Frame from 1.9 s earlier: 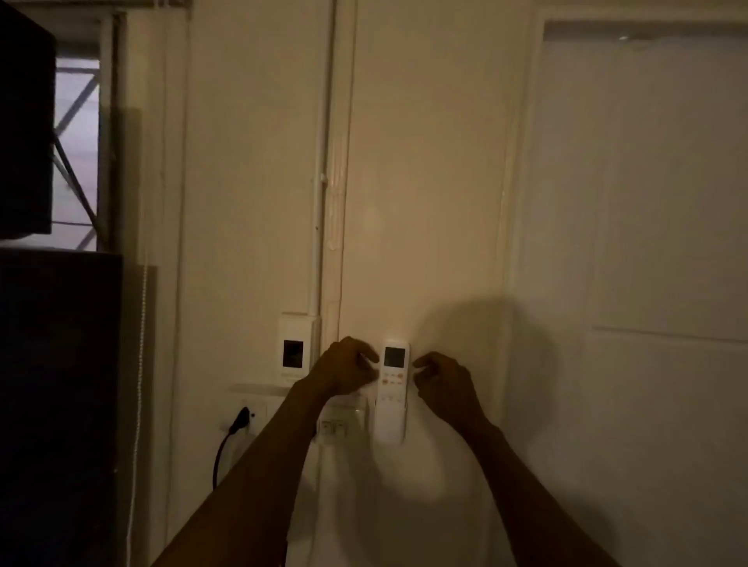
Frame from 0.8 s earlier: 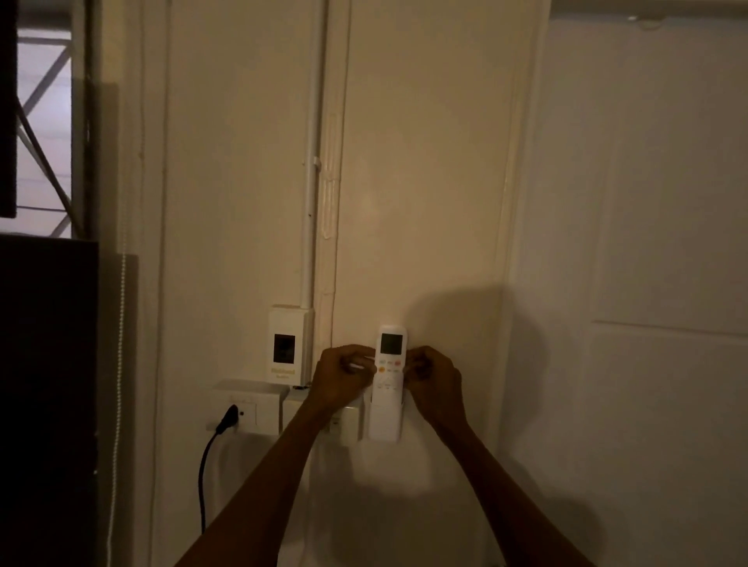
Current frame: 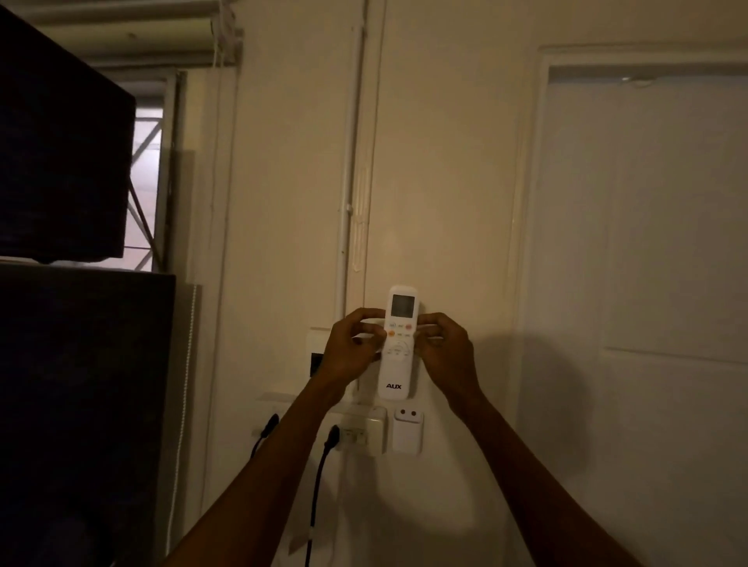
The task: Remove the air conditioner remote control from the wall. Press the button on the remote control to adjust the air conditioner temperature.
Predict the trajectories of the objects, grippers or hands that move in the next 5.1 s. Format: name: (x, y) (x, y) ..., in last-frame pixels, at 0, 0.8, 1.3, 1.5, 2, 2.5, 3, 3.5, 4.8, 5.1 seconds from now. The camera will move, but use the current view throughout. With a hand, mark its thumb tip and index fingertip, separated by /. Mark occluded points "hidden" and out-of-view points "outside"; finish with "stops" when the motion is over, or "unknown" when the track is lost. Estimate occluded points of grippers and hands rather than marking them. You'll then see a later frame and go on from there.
white air conditioner remote control: (399, 343) (334, 345) hidden hidden hidden hidden hidden hidden hidden hidden
left hand: (385, 331)/(386, 316) (306, 348)/(314, 283) unknown
right hand: (414, 331)/(417, 329) (377, 323)/(371, 287) unknown

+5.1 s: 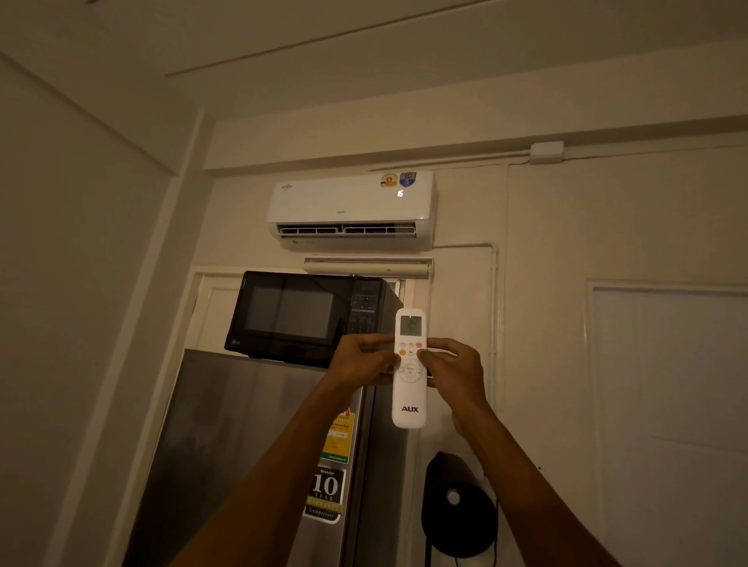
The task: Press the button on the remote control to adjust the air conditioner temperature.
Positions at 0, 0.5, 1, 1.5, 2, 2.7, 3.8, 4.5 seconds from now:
right hand: (418, 350)/(426, 342) (416, 353)/(425, 344) (416, 354)/(424, 344) (417, 357)/(425, 347) (423, 359)/(430, 349) (428, 357)/(434, 347) stops

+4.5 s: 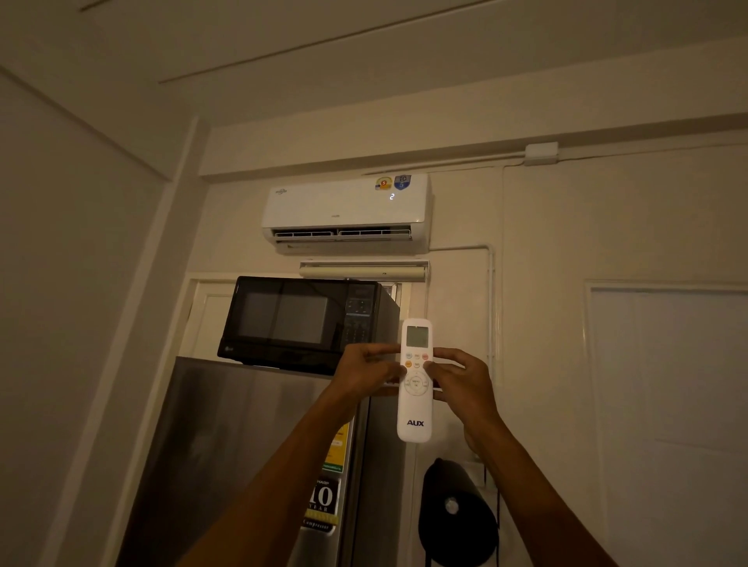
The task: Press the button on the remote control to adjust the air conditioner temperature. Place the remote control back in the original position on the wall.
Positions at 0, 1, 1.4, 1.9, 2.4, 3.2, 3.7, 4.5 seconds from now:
white air conditioner remote control: (416, 380) (489, 398) (550, 415) (568, 434) (553, 439) (539, 445) (538, 460) (539, 464)
left hand: (403, 369)/(403, 349) (482, 390)/(476, 370) (546, 409)/(536, 391) (564, 428)/(556, 414) (551, 434)/(545, 422) (533, 442)/(528, 429) (532, 455)/(527, 443) (523, 459)/(522, 451)
right hand: (425, 363)/(433, 352) (496, 385)/(498, 374) (555, 403)/(554, 393) (572, 425)/(571, 418) (558, 434)/(558, 427) (543, 439)/(545, 433) (542, 454)/(545, 448) (551, 463)/(547, 460)

